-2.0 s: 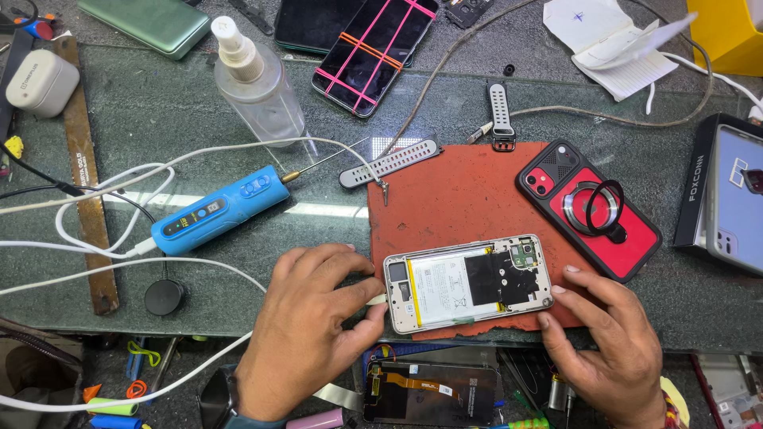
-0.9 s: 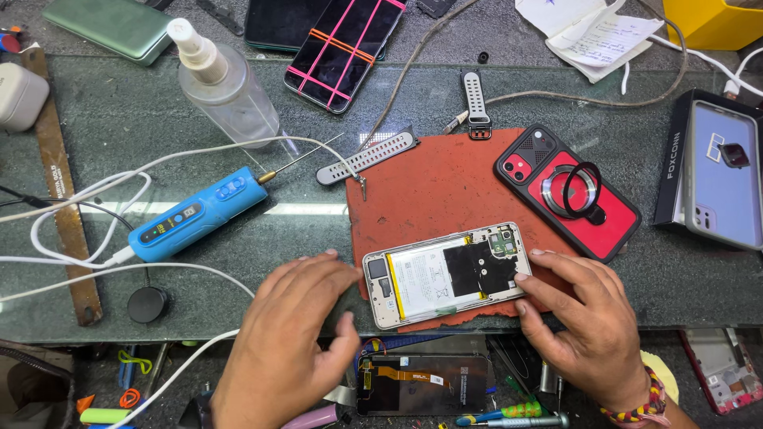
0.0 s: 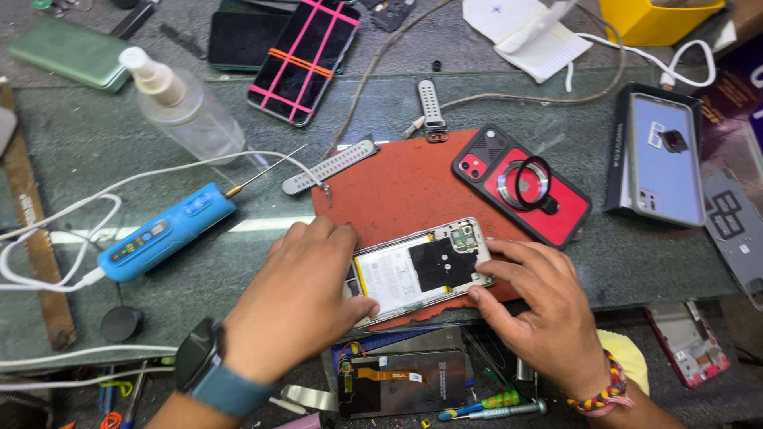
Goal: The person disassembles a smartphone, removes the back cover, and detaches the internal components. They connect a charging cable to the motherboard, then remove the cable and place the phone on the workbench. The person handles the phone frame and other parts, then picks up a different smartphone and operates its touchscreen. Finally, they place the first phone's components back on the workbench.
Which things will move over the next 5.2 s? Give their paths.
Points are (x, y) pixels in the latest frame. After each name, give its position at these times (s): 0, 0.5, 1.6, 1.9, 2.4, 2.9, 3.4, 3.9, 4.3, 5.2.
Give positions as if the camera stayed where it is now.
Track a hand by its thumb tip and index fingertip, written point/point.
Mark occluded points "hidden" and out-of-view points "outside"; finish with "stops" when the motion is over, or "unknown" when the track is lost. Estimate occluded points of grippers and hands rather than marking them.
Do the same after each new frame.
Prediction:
opened smartphone with exposed battery: (417, 271) (417, 269) (470, 422) outside outside outside (473, 409) (491, 409) (465, 425) outside
silver phone midframe with black patch: (434, 266) (432, 265) (470, 413) outside outside (450, 422) (459, 415) (491, 405) (465, 418) (456, 425)
left hand: (367, 306)/(352, 250) (377, 311)/(351, 253) (430, 428)/(438, 380) (431, 407)/(439, 383) (427, 412)/(433, 387) (405, 415)/(404, 379) (384, 409)/(413, 401) outside/(464, 407) (421, 410)/(427, 388) (407, 414)/(415, 383)
right hand: (475, 296)/(481, 267) (473, 293)/(485, 249) (492, 387)/(468, 365) (500, 402)/(476, 388) (490, 394)/(473, 387) (474, 403)/(453, 376) (506, 380)/(499, 342) (506, 360)/(480, 352) (500, 408)/(477, 382) (499, 407)/(474, 391)

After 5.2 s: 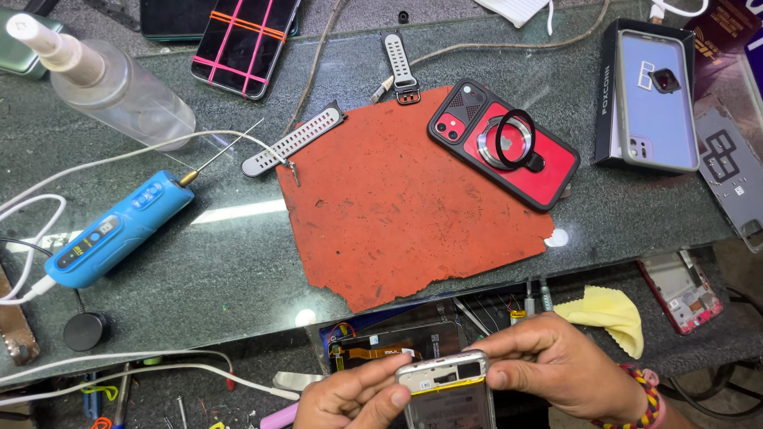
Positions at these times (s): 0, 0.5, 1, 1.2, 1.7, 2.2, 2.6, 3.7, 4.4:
opened smartphone with exposed battery: (449, 402) (442, 399) (435, 399) (433, 398) outside outside outside outside outside
silver phone midframe with black patch: (448, 394) (441, 394) (435, 399) (443, 403) outside outside outside outside outside
left hand: (399, 389)/(405, 356) (397, 407)/(410, 367) (388, 414)/(395, 375) (388, 420)/(383, 377) outside outside outside outside outside
right hand: (489, 374)/(465, 360) (484, 383)/(458, 373) (475, 389)/(449, 391) (482, 382)/(456, 386) outside outside outside outside (535, 415)/(513, 390)

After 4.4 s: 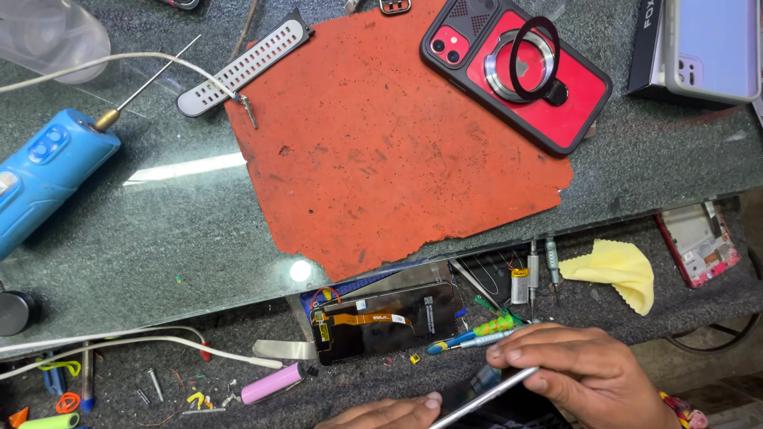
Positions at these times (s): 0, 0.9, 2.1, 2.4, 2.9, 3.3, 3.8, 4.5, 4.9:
opened smartphone with exposed battery: (479, 399) (451, 386) (447, 382) (449, 383) (450, 382) (453, 378) (457, 372) (455, 360) (468, 374)
silver phone midframe with black patch: (483, 399) (469, 381) hidden hidden hidden hidden (460, 373) (459, 360) (471, 374)
left hand: (422, 426)/(433, 399) (428, 402)/(428, 379) (440, 362)/(451, 342) (438, 362)/(447, 338) (438, 369)/(442, 342) (428, 373)/(445, 351) (430, 374)/(448, 351) (433, 394)/(459, 342) (454, 412)/(455, 337)
right hand: (530, 380)/(509, 355) (519, 348)/(498, 327) (471, 400)/(474, 386) (473, 400)/(477, 387) (479, 403)/(481, 389) (487, 399)/(496, 384) (471, 389)/(502, 361) (476, 368)/(523, 348) (498, 375)/(501, 359)

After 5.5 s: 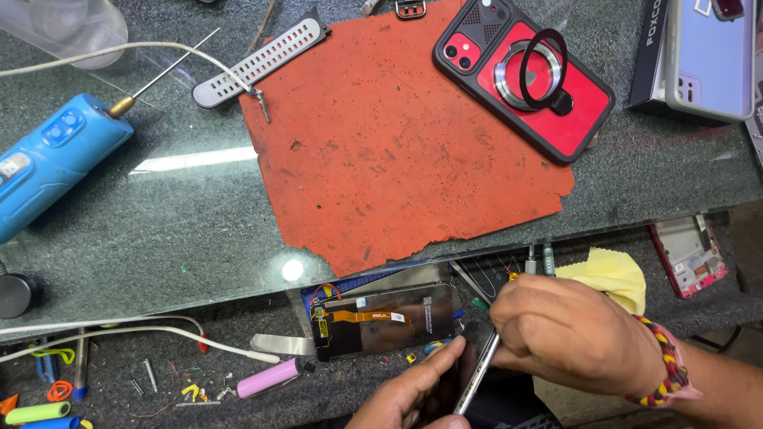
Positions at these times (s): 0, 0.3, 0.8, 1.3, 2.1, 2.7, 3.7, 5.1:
opened smartphone with exposed battery: (475, 375) (474, 377) (460, 372) (444, 366) (451, 361) (431, 354) (442, 374) (484, 404)
silver phone midframe with black patch: (478, 375) (480, 377) (465, 372) (456, 360) (485, 364) (474, 360) (481, 351) (510, 370)
left hand: (466, 421)/(465, 347) (457, 417)/(464, 349) (421, 398)/(470, 350) (406, 398)/(460, 319) (446, 406)/(458, 311) (457, 386)/(449, 287) (483, 382)/(394, 285) (441, 370)/(403, 316)
right hand: (490, 363)/(521, 344) (492, 365)/(529, 336) (486, 366)/(523, 319) (480, 345)/(515, 315) (504, 339)/(508, 297) (493, 329)/(490, 293) (520, 376)/(499, 296) (546, 399)/(526, 335)

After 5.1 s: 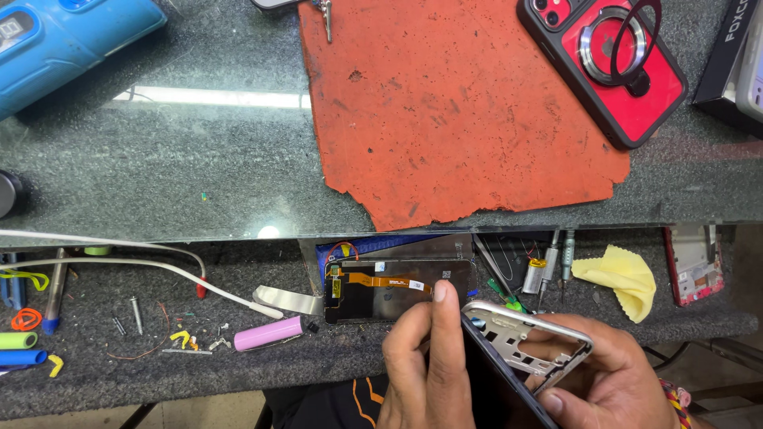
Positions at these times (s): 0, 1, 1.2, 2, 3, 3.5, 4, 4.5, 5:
opened smartphone with exposed battery: (498, 387) (365, 361) (359, 366) (374, 372) (375, 364) (187, 339) (249, 342) (408, 299) (481, 300)
silver phone midframe with black patch: (531, 357) (391, 367) (389, 370) (403, 378) (444, 386) (576, 145) (505, 61) stops
left hand: (468, 349)/(443, 289) (364, 354)/(388, 274) (372, 361)/(386, 287) (387, 379)/(399, 289) (369, 377)/(385, 291) (146, 343)/(135, 226) (209, 341)/(196, 227) (390, 315)/(353, 195) (406, 273)/(396, 239)
right hand: (552, 389)/(535, 324) (451, 414)/(455, 378) (446, 418)/(457, 383) (444, 403)/(468, 370) (465, 420)/(472, 395) (598, 228)/(608, 218) (561, 75)/(575, 71) (476, 402)/(461, 290) (600, 311)/(468, 291)

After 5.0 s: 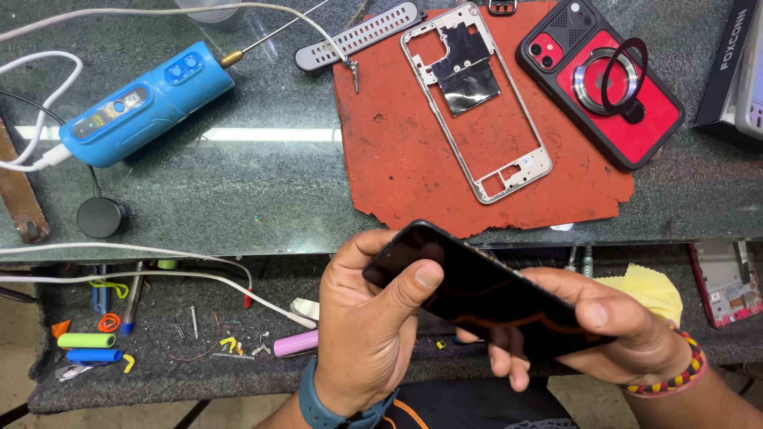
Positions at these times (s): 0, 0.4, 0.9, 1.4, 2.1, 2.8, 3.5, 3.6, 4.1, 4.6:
opened smartphone with exposed battery: (486, 296) (450, 340) (415, 240) (445, 287) (367, 235) (263, 317) (234, 319) (239, 314) (252, 310) (262, 312)
silver phone midframe with black patch: (476, 104) (476, 104) (476, 104) (476, 104) (455, 80) (465, 66) stops
white charging cable: (161, 273) (161, 273) (161, 273) (161, 273) (161, 273) (68, 259) (220, 188) (224, 191) (223, 188) (220, 196)
left hand: (420, 269)/(413, 244) (389, 339)/(374, 306) (331, 254)/(321, 222) (383, 306)/(384, 276) (287, 277)/(294, 252) (171, 355)/(131, 329) (149, 321)/(136, 301) (157, 318)/(146, 299) (179, 310)/(171, 293) (192, 314)/(184, 296)
right hand: (591, 302)/(481, 295) (552, 384)/(481, 329) (504, 274)/(441, 249) (499, 304)/(466, 263) (487, 168)/(484, 150) (378, 303)/(362, 296) (453, 336)/(430, 297) (447, 336)/(426, 297) (439, 334)/(419, 296) (451, 345)/(431, 314)

